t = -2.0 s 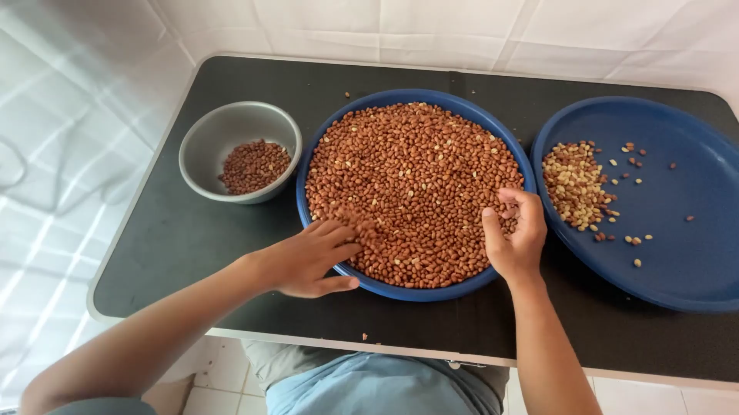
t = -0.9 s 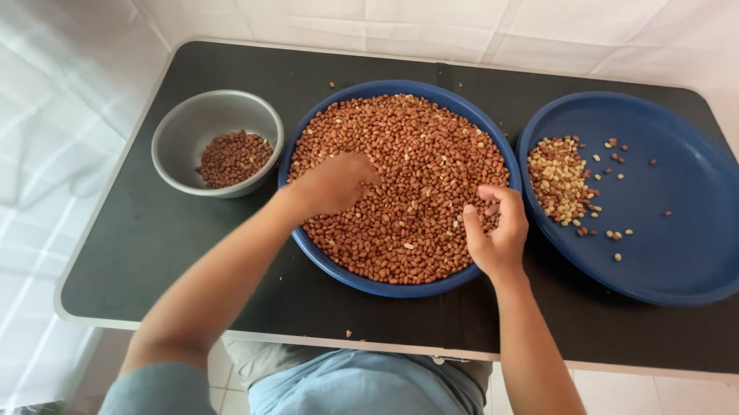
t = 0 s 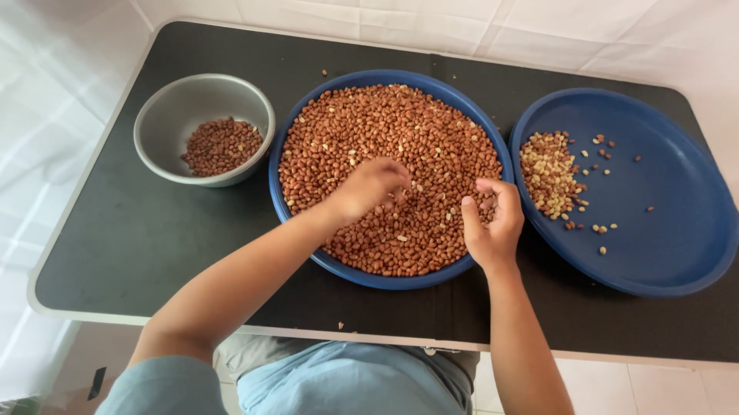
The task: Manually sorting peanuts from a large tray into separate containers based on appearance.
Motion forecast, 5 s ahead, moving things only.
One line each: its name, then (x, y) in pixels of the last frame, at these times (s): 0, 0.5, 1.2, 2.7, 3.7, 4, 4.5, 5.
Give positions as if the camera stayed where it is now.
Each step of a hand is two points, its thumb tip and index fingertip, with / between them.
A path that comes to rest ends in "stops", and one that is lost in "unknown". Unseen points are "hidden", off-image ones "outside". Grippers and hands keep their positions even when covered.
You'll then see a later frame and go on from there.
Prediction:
small handful of reddish-brown peanuts: hidden hidden hidden (332, 188) (387, 201) (411, 205) (410, 196) (408, 187)
left hand: (404, 177)/(411, 178) (388, 262)/(395, 260) (400, 248)/(394, 253) (335, 168)/(346, 176) (394, 205)/(398, 202) (412, 209)/(415, 206) (412, 211)/(409, 210) (428, 169)/(430, 175)

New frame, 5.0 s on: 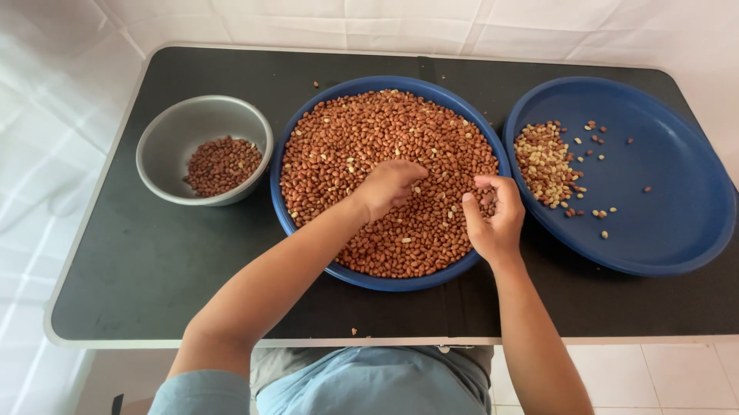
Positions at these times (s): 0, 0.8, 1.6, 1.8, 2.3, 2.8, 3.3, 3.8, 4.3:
small handful of reddish-brown peanuts: (406, 188) (424, 197) (351, 174) (230, 144) hidden hidden hidden hidden hidden
small handful of pale peanuts: hidden hidden hidden hidden hidden hidden hidden (450, 210) (461, 180)
left hand: (424, 170)/(427, 175) (422, 202)/(429, 193) (365, 177)/(377, 168) (242, 140)/(249, 138) (225, 132)/(177, 83) (372, 268)/(367, 249) (392, 215)/(402, 197) (335, 198)/(343, 182) (335, 198)/(341, 186)
right hand: (470, 192)/(478, 179) (469, 193)/(476, 180) (466, 196)/(476, 181) (465, 195)/(474, 181) (467, 197)/(476, 183) (467, 198)/(475, 183) (465, 196)/(473, 183) (447, 216)/(444, 206) (461, 182)/(454, 171)

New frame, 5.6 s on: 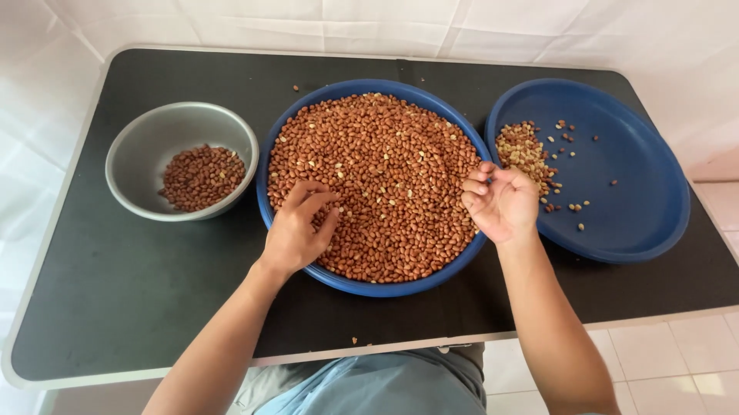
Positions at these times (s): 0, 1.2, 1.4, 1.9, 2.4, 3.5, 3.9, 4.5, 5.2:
small handful of pale peanuts: (488, 180) (474, 170) (471, 168) (479, 176) hidden (396, 202) hidden hidden (454, 186)
left hand: (334, 207)/(337, 197) (334, 209)/(335, 202) (333, 208)/(335, 200) (334, 209)/(336, 200) (337, 209)/(336, 201) (380, 168)/(411, 176) (466, 191)/(462, 189) (346, 190)/(341, 178) (340, 191)/(338, 184)
right hand: (499, 173)/(485, 168) (419, 161)/(416, 160) (460, 143)/(458, 145) (482, 175)/(477, 169) (477, 178)/(473, 182) (457, 163)/(404, 140) (439, 165)/(412, 167) (414, 204)/(411, 196) (441, 169)/(453, 175)

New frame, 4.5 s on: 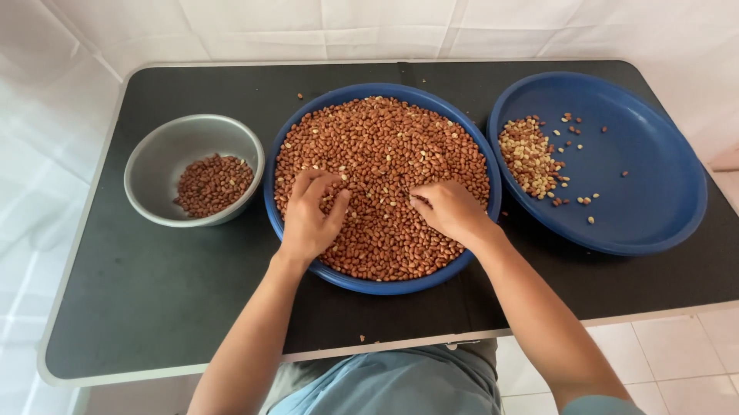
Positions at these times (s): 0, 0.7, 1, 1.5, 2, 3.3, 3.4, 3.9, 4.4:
small handful of pale peanuts: hidden (451, 181) (495, 158) (571, 119) hidden hidden hidden hidden hidden
left hand: (343, 189)/(339, 177) (338, 190)/(336, 183) (340, 193)/(336, 185) (345, 194)/(342, 186) (420, 233)/(413, 203) (427, 199)/(428, 189) (428, 202)/(427, 195) (321, 183)/(311, 166) (360, 124)/(354, 139)
right hand: (414, 201)/(411, 193) (438, 165)/(449, 170) (393, 209)/(390, 202) (564, 108)/(561, 109) (532, 147)/(528, 120) (438, 194)/(431, 189) (437, 194)/(432, 191) (526, 160)/(550, 140) (465, 182)/(468, 165)

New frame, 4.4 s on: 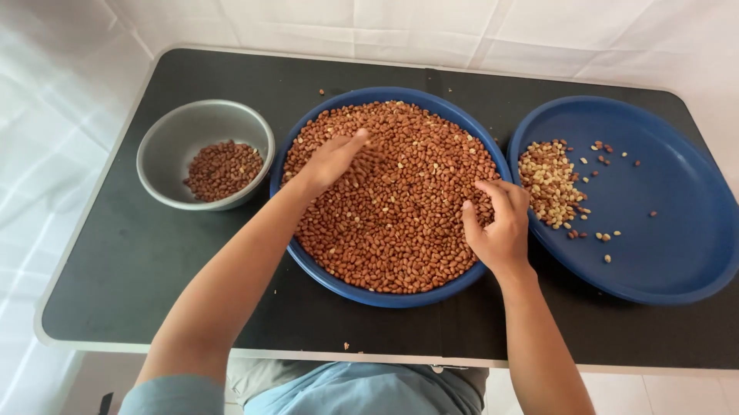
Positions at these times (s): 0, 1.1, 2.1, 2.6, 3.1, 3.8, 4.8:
left hand: (370, 129)/(364, 143) (426, 127)/(411, 133) (417, 254)/(433, 248) (424, 265)/(427, 263) (363, 186)/(377, 187) (393, 268)/(403, 262) (395, 265)/(400, 258)

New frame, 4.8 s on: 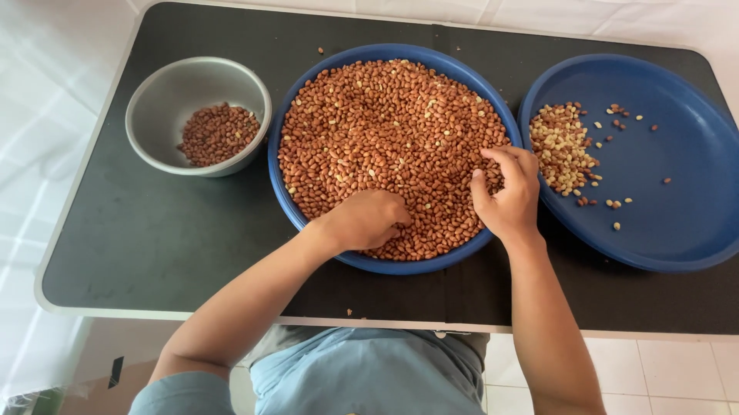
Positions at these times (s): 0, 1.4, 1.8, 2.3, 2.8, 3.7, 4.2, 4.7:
left hand: (399, 233)/(404, 226) (416, 248)/(421, 247) (400, 249)/(409, 251) (412, 255)/(411, 251) (409, 255)/(414, 254) (338, 135)/(396, 154) (366, 191)/(378, 185) (392, 188)/(393, 172)

